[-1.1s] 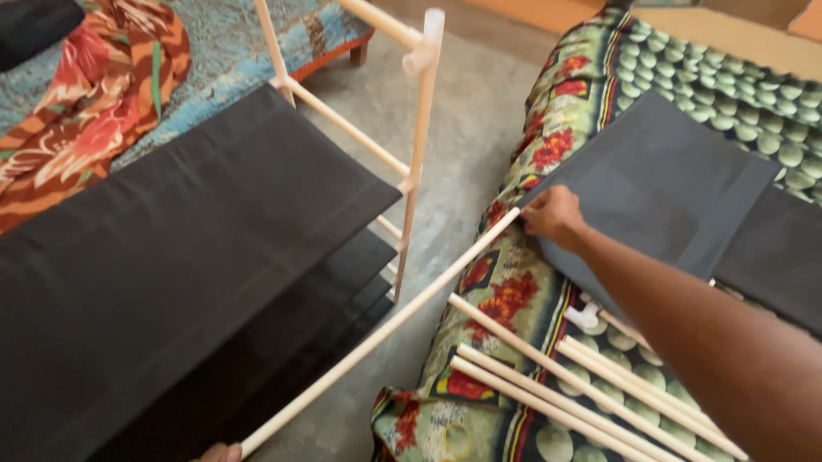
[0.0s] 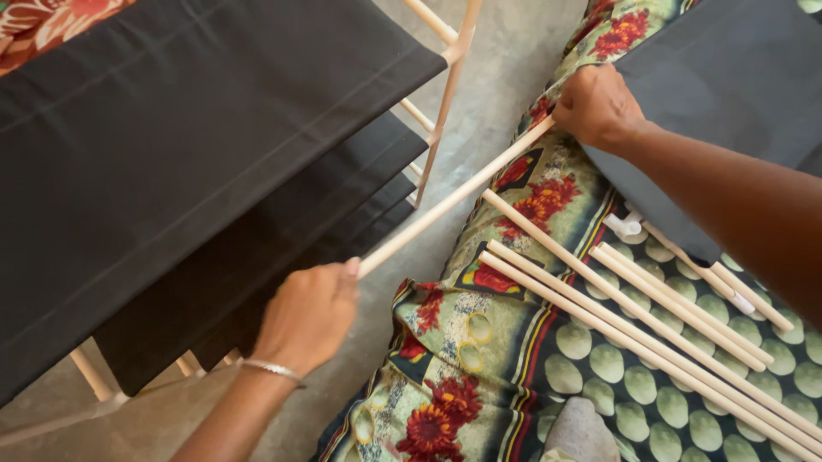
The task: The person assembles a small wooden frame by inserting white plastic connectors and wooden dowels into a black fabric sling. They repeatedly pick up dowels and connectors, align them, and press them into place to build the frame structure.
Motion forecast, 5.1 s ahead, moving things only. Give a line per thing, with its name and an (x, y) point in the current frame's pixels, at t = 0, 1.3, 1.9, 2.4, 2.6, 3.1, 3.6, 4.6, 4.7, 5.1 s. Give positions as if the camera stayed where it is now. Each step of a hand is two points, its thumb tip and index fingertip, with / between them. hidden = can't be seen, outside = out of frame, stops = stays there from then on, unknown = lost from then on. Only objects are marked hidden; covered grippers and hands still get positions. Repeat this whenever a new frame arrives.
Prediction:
long pale dowel: (460, 195) (545, 182) (525, 176) (511, 171) (553, 186) stops
black fabric shelf panel: (726, 103) (699, 97) (689, 114) (674, 114) (670, 120) (710, 117) (710, 117) (672, 107) stops
long pale dowel: (655, 323) (655, 323) (655, 323) (655, 323) (655, 323) (725, 302) outside outside outside outside
left hand: (353, 264)/(344, 302) (540, 200)/(550, 186) (534, 175)/(535, 172) (521, 168)/(519, 169) (550, 196)/(537, 191) (574, 247)/(583, 250) (724, 181)/(704, 154) (731, 211)/(728, 221) (731, 211)/(729, 220) (737, 209)/(736, 219)
right hand: (562, 110)/(570, 111) (569, 143)/(574, 149) (549, 178)/(556, 170) (712, 197)/(759, 188) (710, 205)/(709, 212) (759, 203)/(758, 197) (815, 199)/(774, 208) outside/(816, 433) outside/(814, 432) outside/(815, 419)

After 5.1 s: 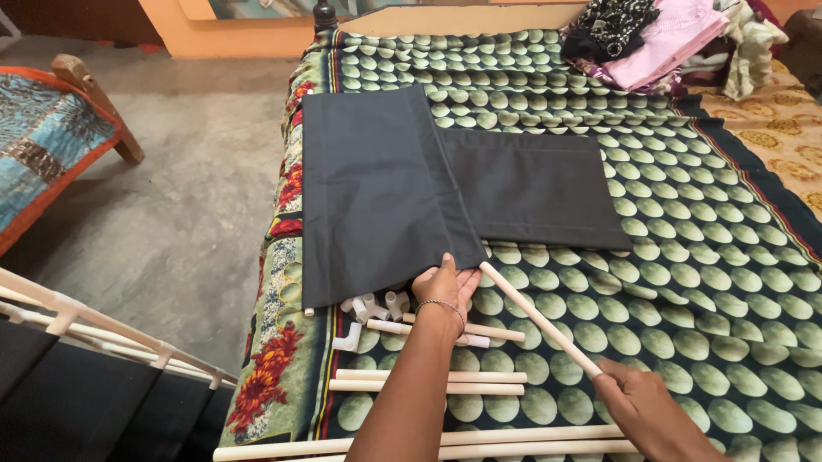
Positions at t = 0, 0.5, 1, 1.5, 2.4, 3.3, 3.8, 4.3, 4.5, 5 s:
long pale dowel: (584, 363) (594, 351) (604, 335) (602, 335) (533, 381) (502, 354) (506, 335) (502, 325) (500, 319) (488, 301)
left hand: (447, 254)/(458, 258) (448, 254)/(458, 260) (446, 254)/(458, 259) (446, 254)/(457, 261) (453, 260)/(461, 267) (464, 248)/(464, 257) (464, 249)/(460, 258) (470, 252)/(460, 262) (467, 253)/(458, 260) (464, 255)/(455, 263)
right hand: (597, 372)/(597, 390) (593, 373)/(603, 351) (621, 359)/(610, 325) (619, 367)/(599, 326) (508, 314)/(497, 341) (489, 303)/(482, 312) (492, 344)/(488, 343) (485, 300)/(478, 297) (491, 339)/(493, 333) (488, 328)/(490, 319)

